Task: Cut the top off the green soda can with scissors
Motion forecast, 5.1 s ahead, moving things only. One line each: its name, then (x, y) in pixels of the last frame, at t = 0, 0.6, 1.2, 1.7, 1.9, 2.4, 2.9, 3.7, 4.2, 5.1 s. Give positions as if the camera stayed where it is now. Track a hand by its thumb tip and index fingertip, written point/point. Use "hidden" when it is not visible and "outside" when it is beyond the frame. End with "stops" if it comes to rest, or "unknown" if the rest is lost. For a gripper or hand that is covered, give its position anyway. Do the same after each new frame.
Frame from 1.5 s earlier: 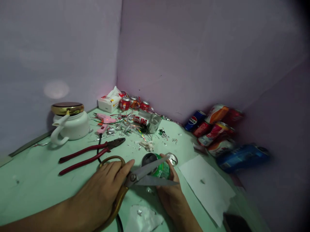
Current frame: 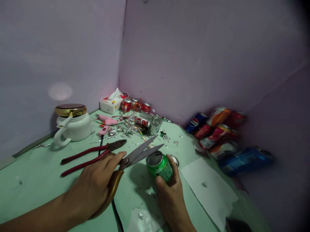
large gold-handled scissors: (125, 162) (131, 172) (133, 176) (133, 179) (133, 180) (134, 180) (134, 182) (134, 177) (133, 178) (134, 174)
green soda can: (159, 167) (160, 165) (157, 172) (158, 173) (158, 174) (155, 175) (155, 176) (155, 175) (156, 175) (157, 173)
left hand: (116, 168)/(125, 153) (119, 177)/(131, 162) (117, 181)/(133, 165) (111, 188)/(132, 169) (115, 184)/(133, 169) (117, 185)/(134, 169) (114, 191)/(134, 173) (120, 179)/(134, 161) (119, 182)/(133, 162) (119, 179)/(132, 164)
right hand: (159, 176)/(166, 157) (162, 175)/(167, 159) (147, 184)/(159, 161) (148, 180)/(163, 162) (149, 181)/(163, 163) (147, 183)/(161, 164) (147, 184)/(161, 164) (145, 182)/(160, 165) (146, 182)/(161, 166) (148, 177)/(163, 166)

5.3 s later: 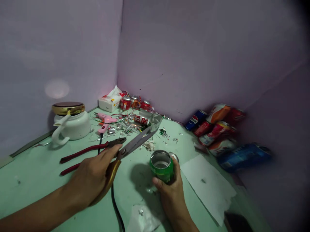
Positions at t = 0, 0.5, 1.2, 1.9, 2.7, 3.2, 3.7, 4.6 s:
large gold-handled scissors: (122, 153) (124, 155) (123, 153) (123, 155) (124, 156) (123, 156) (123, 156) (135, 180)
green soda can: (162, 166) (163, 167) (161, 169) (161, 170) (161, 168) (163, 166) (167, 164) (174, 166)
left hand: (115, 162)/(123, 148) (115, 162)/(122, 150) (108, 166)/(117, 151) (111, 166)/(118, 151) (108, 168)/(118, 152) (111, 165)/(119, 152) (110, 165)/(118, 152) (120, 178)/(134, 166)
right hand: (153, 177)/(165, 157) (156, 183)/(164, 156) (152, 180)/(164, 160) (155, 181)/(167, 161) (153, 179)/(163, 159) (158, 179)/(164, 155) (169, 173)/(167, 156) (186, 159)/(172, 162)

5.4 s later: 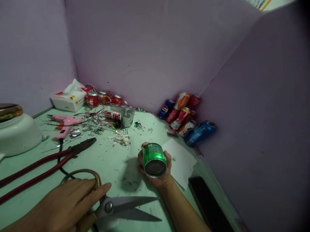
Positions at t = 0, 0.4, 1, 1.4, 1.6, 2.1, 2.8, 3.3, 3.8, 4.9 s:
large gold-handled scissors: (108, 208) (109, 208) (105, 180) (107, 180) (109, 180) (107, 178) (107, 180) (109, 181) (95, 159) hidden
green soda can: (155, 160) (154, 160) (133, 163) (128, 166) (126, 166) (129, 165) (129, 167) (130, 165) (139, 162) (142, 162)
left hand: (88, 202)/(109, 188) (87, 201)/(109, 188) (90, 183)/(105, 164) (88, 185)/(106, 163) (91, 187)/(107, 164) (91, 185)/(106, 163) (89, 188)/(105, 167) (91, 189)/(108, 173) (80, 170)/(90, 156) unknown
right hand: (165, 150)/(144, 146) (163, 148)/(142, 146) (138, 148)/(133, 164) (136, 152)/(128, 171) (135, 154)/(127, 169) (138, 151)/(126, 168) (137, 157)/(127, 170) (140, 151)/(130, 167) (144, 151)/(133, 159) (148, 149)/(136, 157)

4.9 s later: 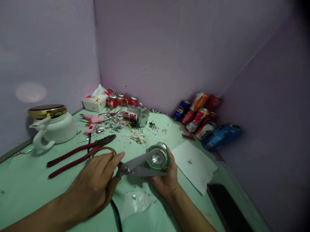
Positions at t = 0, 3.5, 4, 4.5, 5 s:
large gold-handled scissors: hidden (115, 159) (118, 161) (120, 164) (120, 164)
green soda can: (158, 158) (164, 148) (160, 151) (159, 153) (159, 154)
right hand: (164, 147)/(152, 153) (164, 159)/(167, 139) (156, 163)/(164, 141) (152, 163)/(162, 145) (150, 161)/(164, 147)

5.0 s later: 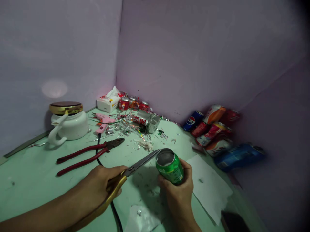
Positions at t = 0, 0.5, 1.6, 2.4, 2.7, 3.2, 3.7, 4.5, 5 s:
large gold-handled scissors: (128, 171) (127, 168) (126, 170) (124, 160) (127, 167) (128, 170) (128, 170) (128, 170) (126, 165)
green soda can: (170, 166) (164, 166) (161, 171) (155, 178) (165, 169) (162, 171) (166, 167) (160, 170) (164, 169)
left hand: (121, 190)/(120, 191) (123, 180)/(125, 186) (115, 175)/(126, 165) (119, 174)/(122, 175) (117, 174)/(126, 163) (120, 178)/(130, 169) unknown
right hand: (160, 173)/(175, 160) (153, 176)/(169, 154) (153, 178)/(159, 160) (148, 179)/(154, 164) (157, 173)/(163, 157) (154, 176)/(161, 158) (155, 170)/(165, 158) (152, 174)/(159, 160) (155, 174)/(163, 157)

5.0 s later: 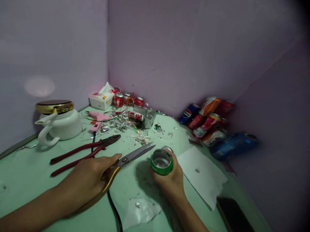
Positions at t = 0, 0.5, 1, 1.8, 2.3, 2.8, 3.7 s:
large gold-handled scissors: (123, 161) (124, 169) (125, 173) (128, 177) (129, 181) (124, 173) (118, 161)
green soda can: (161, 162) (160, 167) (152, 178) (153, 185) (154, 191) (156, 173) (154, 168)
left hand: (115, 170)/(124, 158) (121, 180)/(123, 187) (111, 186)/(125, 166) (102, 203)/(125, 166) (110, 204)/(128, 170) unknown
right hand: (152, 168)/(160, 151) (150, 172)/(158, 154) (143, 186)/(150, 162) (143, 187)/(152, 166) (145, 190)/(154, 172) (145, 179)/(153, 159) (141, 177)/(152, 157)

